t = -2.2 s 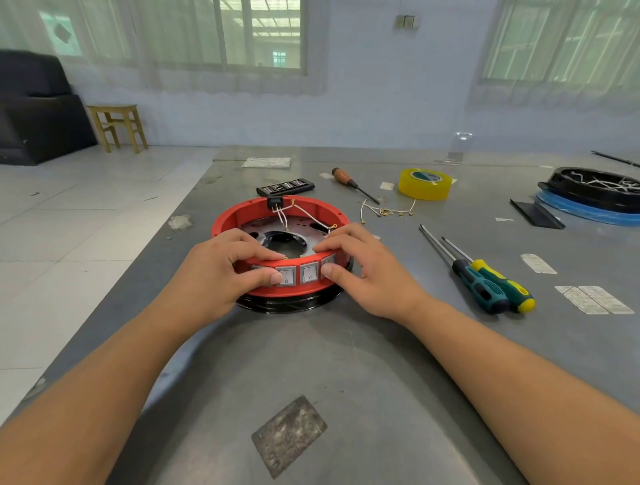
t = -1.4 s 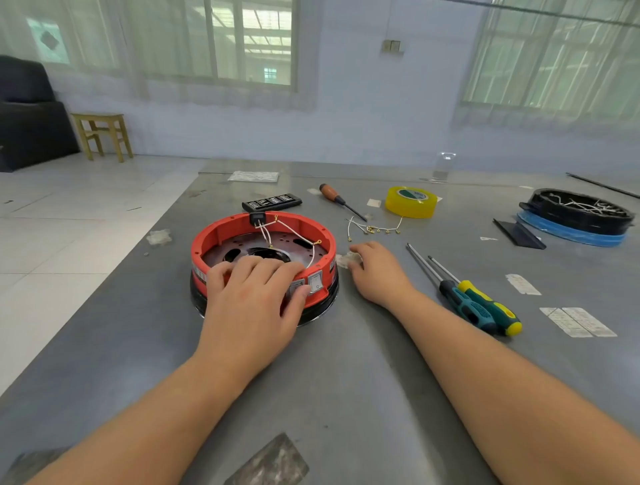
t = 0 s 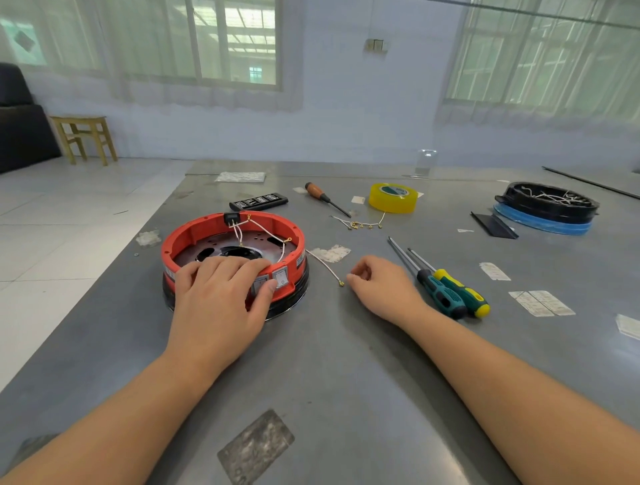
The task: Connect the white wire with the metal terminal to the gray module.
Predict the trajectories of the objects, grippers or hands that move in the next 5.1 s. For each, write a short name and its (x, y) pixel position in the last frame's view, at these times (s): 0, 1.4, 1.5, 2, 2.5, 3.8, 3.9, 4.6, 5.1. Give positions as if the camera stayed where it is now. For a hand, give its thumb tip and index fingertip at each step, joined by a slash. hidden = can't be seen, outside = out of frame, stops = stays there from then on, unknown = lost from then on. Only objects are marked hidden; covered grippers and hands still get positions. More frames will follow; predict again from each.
long white wire with metal terminal: (325, 266) (237, 247) (236, 247) (239, 249) (238, 252) (259, 262) (260, 263) (282, 244) (330, 230)
left hand: (267, 284)/(263, 270) (246, 256)/(250, 268) (245, 256)/(250, 266) (256, 261)/(264, 270) (249, 260)/(263, 274) (223, 238)/(240, 248) (225, 240)/(243, 254) (240, 269)/(242, 270) (201, 254)/(152, 234)
right hand: (350, 275)/(352, 279) (291, 277)/(280, 273) (286, 285)/(277, 282) (280, 285)/(276, 284) (284, 290)/(279, 284) (296, 282)/(293, 283) (297, 281)/(293, 281) (304, 277)/(301, 275) (316, 270)/(313, 273)

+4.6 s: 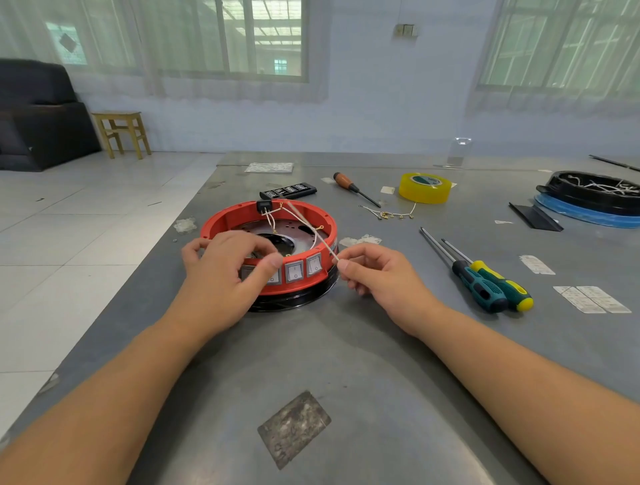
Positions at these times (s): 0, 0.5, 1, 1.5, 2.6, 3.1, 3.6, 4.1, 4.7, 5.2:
red and black round housing: (269, 252) (268, 252) (272, 241) (281, 225) (307, 196) stops
long white wire with metal terminal: (315, 231) (363, 218) (363, 217) (382, 213) (397, 207) (397, 204) (386, 204) (369, 172) (313, 186) (301, 201)
left hand: (276, 253)/(277, 255) (237, 239)/(192, 220) (233, 231)/(220, 242) (244, 225)/(225, 216) (275, 252)/(254, 220) (284, 270)/(256, 236) (286, 266)/(264, 241) (284, 262)/(265, 242) (284, 263)/(270, 241) (284, 266)/(273, 242)
right hand: (338, 264)/(335, 262) (348, 257)/(346, 261) (342, 255)/(344, 260) (354, 249)/(358, 252) (368, 240)/(371, 241) (367, 241)/(368, 243) (362, 239)/(362, 244) (345, 220)/(348, 217) (301, 226)/(302, 231) (297, 238)/(300, 245)

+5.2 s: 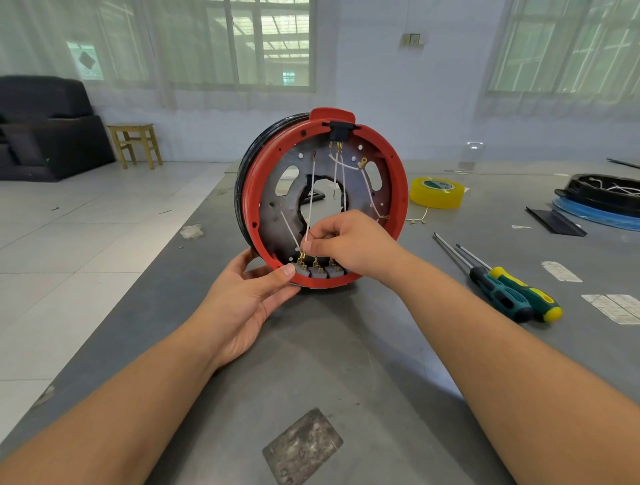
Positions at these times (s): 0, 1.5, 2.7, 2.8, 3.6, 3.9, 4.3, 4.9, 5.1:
red and black round housing: (321, 200) (317, 198) (299, 194) (300, 193) (302, 192) (280, 191) (270, 187) (265, 186) (265, 185)
long white wire with metal terminal: (310, 203) (314, 209) (263, 196) stops
left hand: (292, 272)/(280, 247) (290, 271)/(279, 249) (278, 256)/(266, 243) (276, 254)/(266, 241) (299, 263)/(290, 250) (284, 257)/(276, 247) (277, 248)/(264, 242) (274, 246)/(266, 240) (272, 245)/(265, 240)
right hand: (305, 243)/(309, 250) (306, 247)/(308, 254) (351, 244)/(362, 238) (359, 236)/(378, 232) (343, 234)/(341, 234) (349, 237)/(344, 255) (359, 245)/(378, 244) (361, 231)/(380, 229) (358, 241)/(370, 246)

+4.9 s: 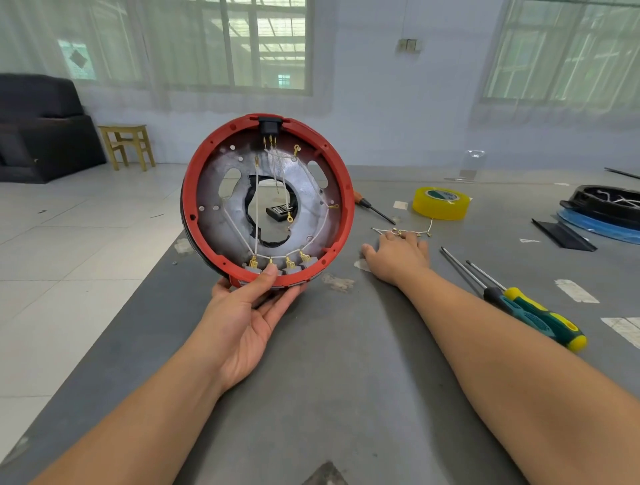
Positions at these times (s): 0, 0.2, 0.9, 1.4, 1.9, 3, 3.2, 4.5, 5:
red and black round housing: (268, 201) (268, 200) (280, 206) (283, 208) (282, 208) (304, 212) (309, 213) (319, 216) (317, 216)
short white wire with metal terminal: (379, 231) (371, 242) (353, 297) (346, 305) (353, 321) (380, 291) (385, 297) (323, 279) (319, 289)
left hand: (278, 268)/(268, 258) (277, 268)/(267, 258) (283, 275)/(267, 262) (284, 277)/(265, 261) (283, 278)/(263, 263) (297, 285)/(260, 261) (294, 277)/(264, 260) (288, 289)/(286, 286) (286, 289)/(287, 286)
right hand: (366, 245)/(385, 242) (363, 257)/(375, 261) (385, 296)/(368, 290) (371, 298)/(367, 303) (370, 311)/(360, 306) (359, 295)/(363, 298) (357, 297)/(364, 293) (309, 274)/(313, 255) (307, 278)/(306, 262)

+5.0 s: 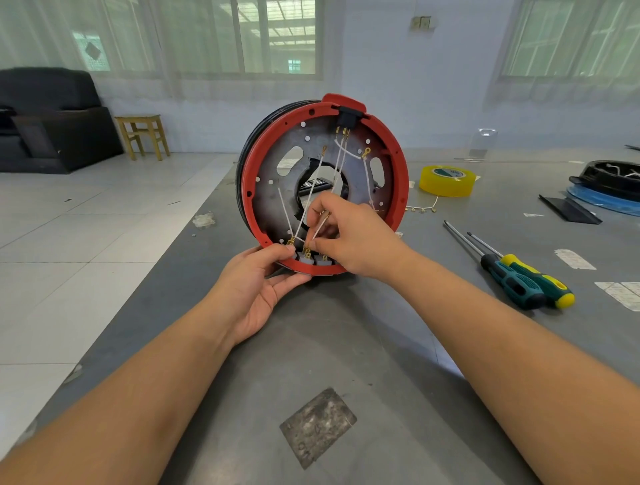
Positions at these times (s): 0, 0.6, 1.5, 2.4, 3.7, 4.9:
red and black round housing: (322, 186) (313, 183) (315, 172) (295, 178) (278, 174) (270, 175)
bent white wire with metal terminals: hidden hidden hidden hidden (358, 235) (352, 260)
left hand: (294, 253)/(295, 251) (290, 246)/(294, 245) (305, 236)/(292, 231) (302, 249)/(317, 254) (289, 243)/(283, 238) (282, 247)/(279, 243)
right hand: (313, 242)/(312, 227) (324, 239)/(313, 210) (344, 229)/(345, 227) (334, 227)/(341, 228) (368, 241)/(364, 239) (365, 271)/(358, 261)

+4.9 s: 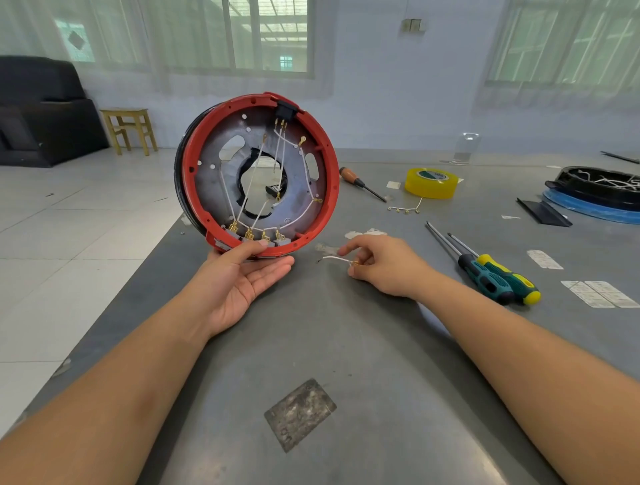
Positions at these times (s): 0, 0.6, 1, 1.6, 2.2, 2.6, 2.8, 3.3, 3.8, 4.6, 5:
red and black round housing: (258, 176) (260, 177) (289, 186) (314, 191) (320, 192) (321, 192) (321, 192) (321, 192) (322, 193) stops
bent white wire with metal terminals: (337, 259) (345, 246) (342, 238) (346, 226) (336, 231) (335, 231) (335, 232) (334, 232) stops
left hand: (269, 246)/(267, 242) (271, 246)/(266, 242) (287, 257)/(273, 243) (307, 265)/(297, 253) (315, 270)/(313, 263) (316, 270)/(309, 259) (314, 270)/(310, 261) (315, 270)/(311, 259) (315, 272)/(314, 263) (312, 265)/(296, 251) (313, 267)/(298, 253)
right hand: (349, 270)/(343, 260) (329, 263)/(330, 249) (318, 256)/(329, 248) (325, 242)/(327, 228) (318, 247)/(329, 222) (317, 247)/(329, 223) (315, 248)/(327, 225) (315, 249)/(324, 226) (314, 253)/(320, 229) (329, 250)/(321, 233) (327, 245)/(324, 234)

